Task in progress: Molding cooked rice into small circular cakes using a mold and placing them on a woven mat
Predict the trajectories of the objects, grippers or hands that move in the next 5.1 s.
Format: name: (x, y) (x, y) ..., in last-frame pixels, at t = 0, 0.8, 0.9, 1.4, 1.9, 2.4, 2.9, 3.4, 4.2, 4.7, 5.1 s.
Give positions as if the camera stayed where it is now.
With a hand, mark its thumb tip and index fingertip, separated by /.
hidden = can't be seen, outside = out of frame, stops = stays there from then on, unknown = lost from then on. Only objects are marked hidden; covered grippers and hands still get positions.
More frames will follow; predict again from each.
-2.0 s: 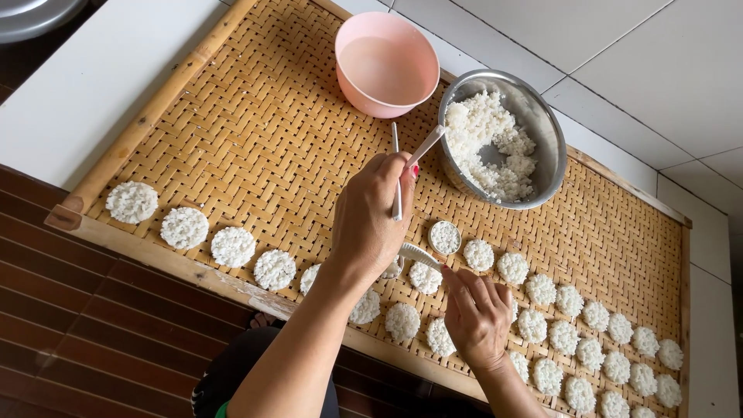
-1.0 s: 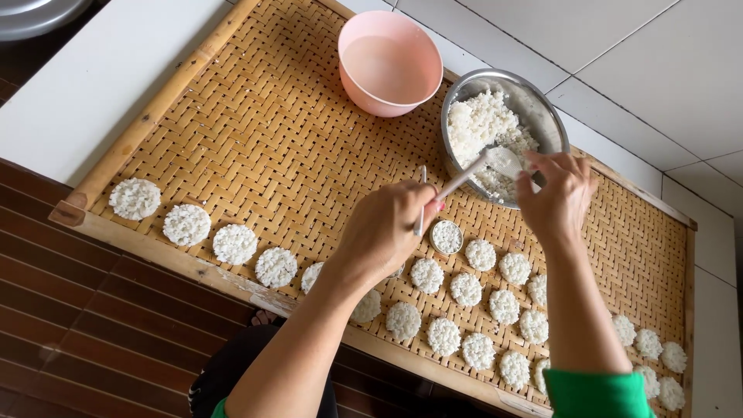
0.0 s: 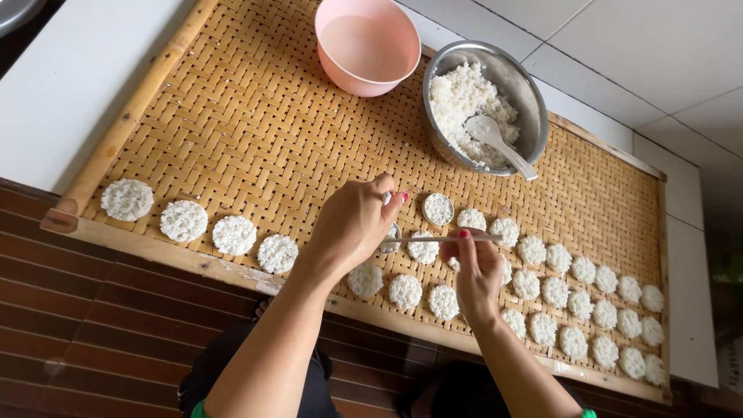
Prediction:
white chopstick: (385, 201) (375, 204) (376, 203) (385, 207) (382, 211) (384, 211) (384, 212) stops
left hand: (396, 194)/(388, 206) (377, 200)/(375, 208) (378, 201)/(374, 209) (379, 203)/(380, 207) (379, 208)/(382, 214) (380, 209)/(382, 215) (379, 212)/(380, 216) (379, 211)/(381, 217) (387, 212)/(385, 226) (380, 218)/(385, 220) (382, 218)/(385, 219)
right hand: (466, 229)/(446, 236) (455, 230)/(440, 231) (460, 228)/(443, 229) (454, 231)/(437, 230) (446, 226)/(430, 228) (451, 227)/(431, 230) (445, 229)/(426, 232) (472, 227)/(454, 233) (450, 225)/(433, 230) (459, 226)/(442, 232) (463, 221)/(447, 227)

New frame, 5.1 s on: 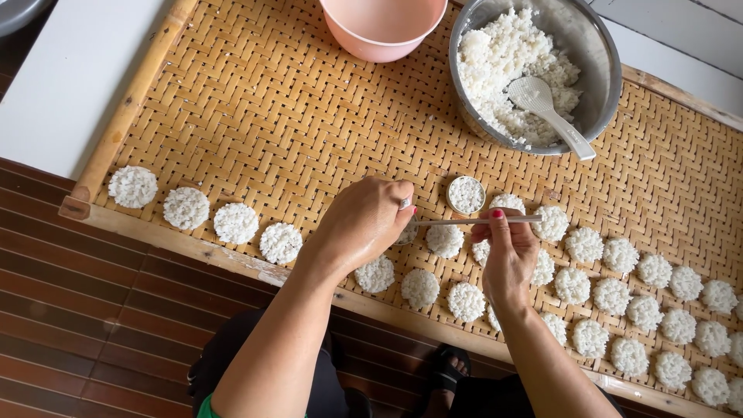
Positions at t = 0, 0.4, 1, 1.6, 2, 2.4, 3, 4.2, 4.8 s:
white chopstick: (476, 221) (480, 221) (475, 224) (472, 230) (467, 235) (456, 237) (469, 234) (475, 228) (483, 226)
left hand: (404, 206)/(409, 206) (408, 208)/(413, 214) (412, 212)/(414, 215) (405, 208)/(402, 222) (405, 204)/(401, 222) (404, 196)/(397, 218) stops
right hand: (504, 209)/(485, 215) (505, 212)/(487, 216) (497, 214)/(477, 219) (494, 222)/(472, 228) (485, 227)/(464, 231) (467, 229)/(447, 231) (492, 225)/(468, 231) (502, 216)/(480, 226) (508, 216)/(485, 222)

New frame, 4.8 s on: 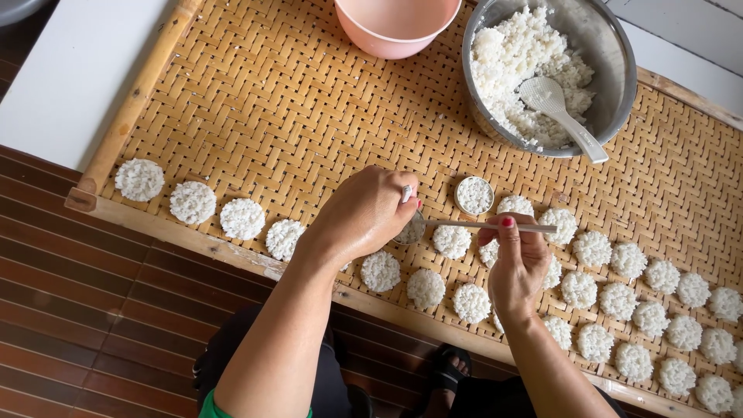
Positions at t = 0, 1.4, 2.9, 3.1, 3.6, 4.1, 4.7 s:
white chopstick: (490, 225) (466, 227) (462, 240) (466, 241) (471, 237) (459, 242) (458, 242)
right hand: (516, 216)/(492, 222) (479, 219)/(460, 222) (484, 232)/(462, 239) (488, 233)/(465, 240) (492, 228)/(471, 235) (482, 234)/(461, 241) (475, 236)/(455, 240)

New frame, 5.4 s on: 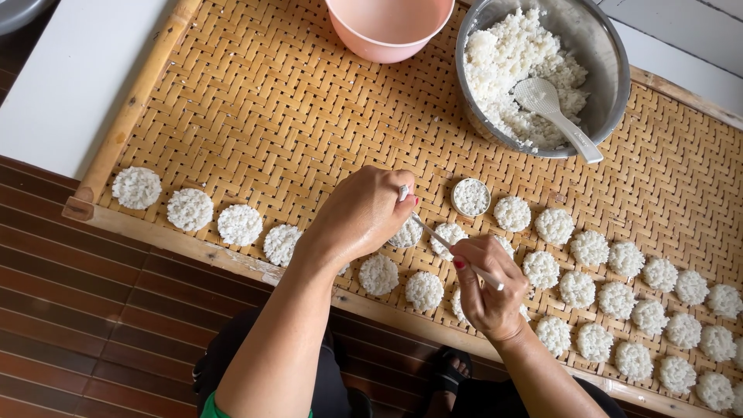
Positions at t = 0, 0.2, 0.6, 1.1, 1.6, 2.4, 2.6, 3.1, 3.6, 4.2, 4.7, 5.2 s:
white chopstick: (403, 194) (404, 195) (402, 195) (404, 191) (407, 196) (408, 195) (408, 193) (405, 192) (409, 200) (415, 174) (365, 135) (360, 131)
white chopstick: (456, 252) (456, 253) (446, 251) (456, 246) (457, 242) (456, 250) (460, 248) (468, 240) (479, 240) (449, 152) (342, 90) (335, 86)
left hand: (405, 193)/(405, 211) (407, 195)/(406, 213) (405, 195)/(407, 210) (405, 190)/(406, 207) (409, 200)/(407, 215) (408, 194)/(410, 209) (407, 194)/(409, 209) (406, 194)/(403, 214) (420, 200)/(430, 201) (429, 176)/(441, 171) (373, 122)/(387, 121) (368, 118)/(384, 116)
right hand: (464, 255)/(452, 253) (462, 255)/(452, 255) (449, 252)/(438, 251) (462, 247)/(450, 245) (463, 239)/(449, 238) (466, 246)/(450, 249) (473, 245)/(453, 247) (481, 235)/(463, 238) (484, 237)/(468, 237) (523, 202)/(540, 170) (475, 216)/(485, 165) (474, 209)/(486, 163)

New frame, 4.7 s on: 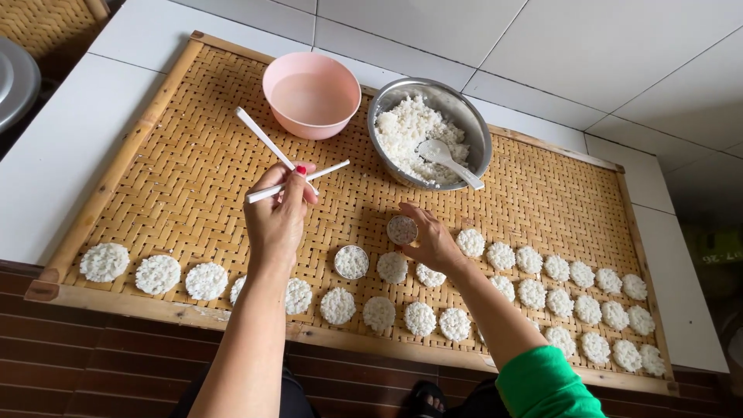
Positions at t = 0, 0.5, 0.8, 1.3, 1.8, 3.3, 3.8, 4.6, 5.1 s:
white plastic rice paddle: (450, 163) (450, 163) (450, 163) (450, 163) (450, 163) (450, 163) (450, 163) (442, 159) (471, 115)
white chopstick: (298, 180) (294, 177) (294, 176) (294, 177) (296, 177) (299, 180) (297, 178) (309, 181) (328, 177)
white chopstick: (277, 151) (272, 148) (272, 147) (273, 148) (275, 145) (273, 147) (269, 144) (284, 151) (311, 156)
small ring mold: (402, 230) (403, 230) (401, 229) (402, 229) (380, 225) (360, 218) stops
left hand: (302, 170)/(313, 169) (298, 166)/(310, 165) (299, 166)/(311, 164) (298, 166)/(310, 162) (301, 165)/(312, 164) (303, 164)/(315, 169) (300, 162)/(312, 167) (315, 166)/(327, 172) (335, 166)/(346, 174)
right hand: (404, 245)/(401, 203) (403, 241)/(403, 204) (400, 244)/(398, 203) (403, 241)/(401, 205) (374, 239)/(375, 204) unknown

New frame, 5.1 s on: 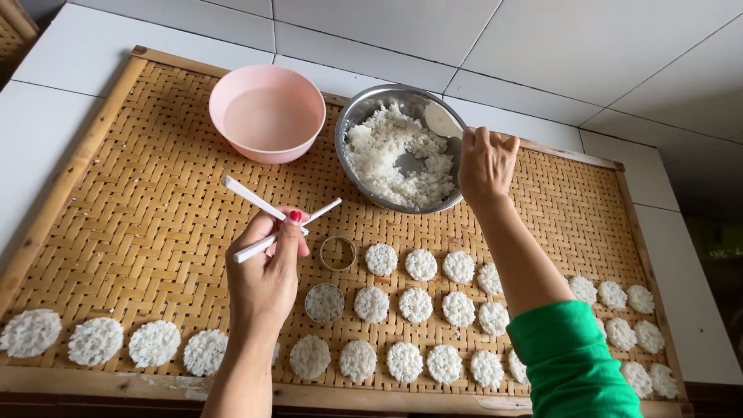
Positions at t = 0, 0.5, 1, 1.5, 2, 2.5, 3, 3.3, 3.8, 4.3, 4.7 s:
white plastic rice paddle: (453, 127) (452, 156) (427, 155) (425, 171) (424, 186) (417, 191) (408, 216) (376, 242) (372, 240) (428, 186) (417, 196)
white chopstick: (288, 229) (293, 229) (293, 232) (295, 231) (291, 232) (291, 231) (287, 230) (304, 243) (309, 250) (307, 248) (334, 273)
white chopstick: (266, 206) (275, 207) (280, 211) (280, 211) (281, 212) (283, 211) (288, 210) (320, 224) (330, 231) (326, 229) (358, 264)
left hand: (296, 216)/(311, 221) (300, 215)/(312, 218) (300, 218)/(312, 222) (300, 218)/(313, 224) (300, 218)/(311, 223) (300, 217)/(308, 221) (297, 217)/(303, 218) (313, 233)/(317, 238) (317, 244)/(322, 253) (319, 240)/(325, 242) (338, 260)/(347, 257)
right hand: (475, 148)/(467, 140) (481, 162)/(477, 162) (464, 158)/(443, 156) (455, 178)/(440, 166) (463, 200)/(446, 185) (447, 200)/(437, 185) (446, 231)/(433, 213) (416, 252)/(401, 240) (416, 259)/(395, 243) (456, 201)/(446, 186) (356, 264)/(343, 255)

